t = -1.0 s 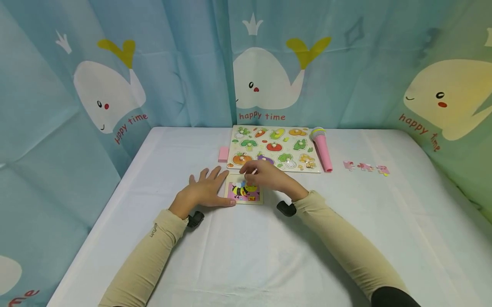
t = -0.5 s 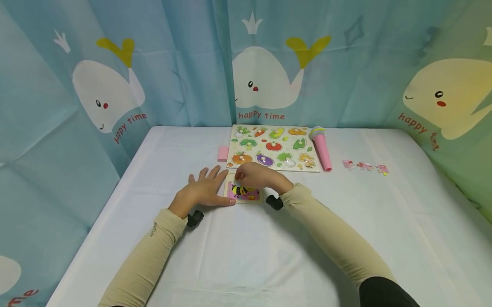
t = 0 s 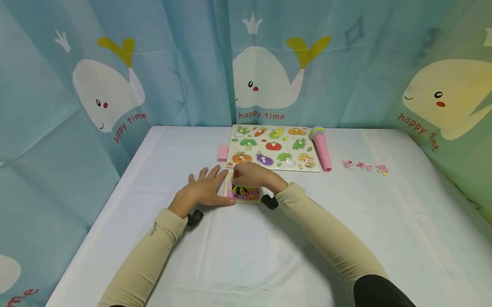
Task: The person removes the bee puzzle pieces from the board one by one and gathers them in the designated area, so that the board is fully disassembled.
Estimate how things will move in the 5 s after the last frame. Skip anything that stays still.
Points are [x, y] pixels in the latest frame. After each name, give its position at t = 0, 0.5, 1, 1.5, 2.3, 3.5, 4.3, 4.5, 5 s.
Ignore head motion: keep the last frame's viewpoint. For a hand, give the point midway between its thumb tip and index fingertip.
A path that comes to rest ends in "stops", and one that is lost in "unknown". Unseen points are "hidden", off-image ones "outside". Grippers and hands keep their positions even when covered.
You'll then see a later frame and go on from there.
pink puzzle piece with bee tail: [234, 187] [233, 187] [233, 186] [235, 185] [253, 177] [312, 164] [345, 163] [349, 165] [353, 173]
right hand: [244, 181] [243, 181] [244, 181] [245, 180] [266, 173] [326, 160] [358, 160] [362, 162] [368, 168]

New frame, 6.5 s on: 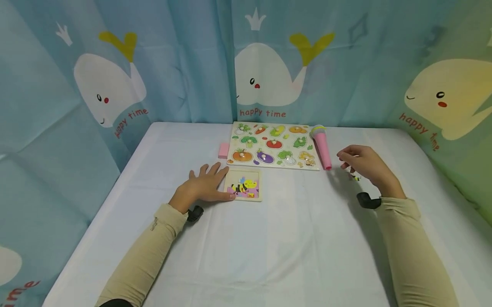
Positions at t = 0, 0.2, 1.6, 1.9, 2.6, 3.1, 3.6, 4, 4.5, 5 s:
right hand: [348, 155] [340, 154] [262, 177] [258, 179] [252, 183] stops

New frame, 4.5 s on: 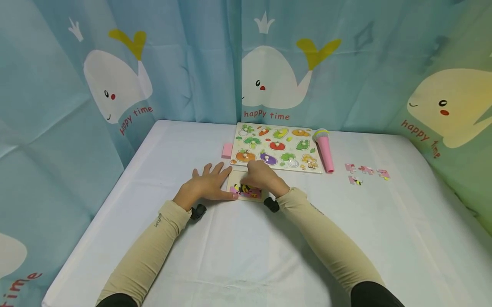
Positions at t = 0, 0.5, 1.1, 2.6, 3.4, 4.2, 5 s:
puzzle piece with blue wings and stripes: [245, 187] [245, 186] [245, 184] [254, 176] [281, 172] [311, 163] [345, 158]
right hand: [257, 182] [256, 183] [255, 178] [262, 170] [291, 166] [321, 156] [357, 153]

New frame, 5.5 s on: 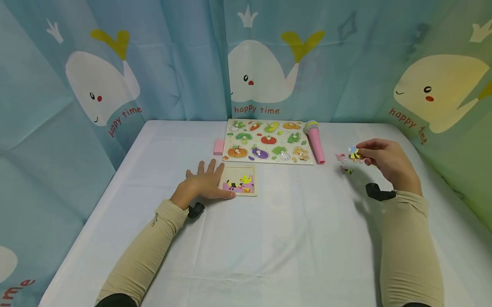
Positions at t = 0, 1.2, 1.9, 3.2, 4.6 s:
puzzle piece with blue wings and stripes: [354, 153] [361, 170] stops
right hand: [365, 150] [375, 166] [372, 152] [305, 155] [253, 180]

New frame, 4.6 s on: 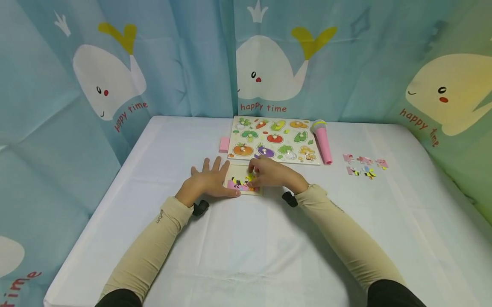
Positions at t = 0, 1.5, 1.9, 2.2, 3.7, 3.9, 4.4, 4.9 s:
yellow bee face puzzle piece: [251, 178] [252, 178] [252, 178] [252, 178] [275, 166] [282, 163] [305, 153] [327, 149]
right hand: [258, 180] [263, 175] [262, 175] [262, 175] [289, 165] [297, 161] [320, 149] [344, 144]

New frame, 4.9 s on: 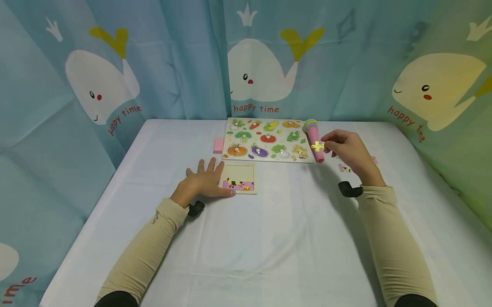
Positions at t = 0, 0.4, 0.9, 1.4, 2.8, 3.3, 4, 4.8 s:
yellow bee face puzzle piece: [318, 147] [341, 144] [364, 147] [375, 159] [374, 168] stops
right hand: [334, 142] [356, 139] [376, 142] [390, 154] [393, 165] [390, 157] [386, 131] [359, 120]

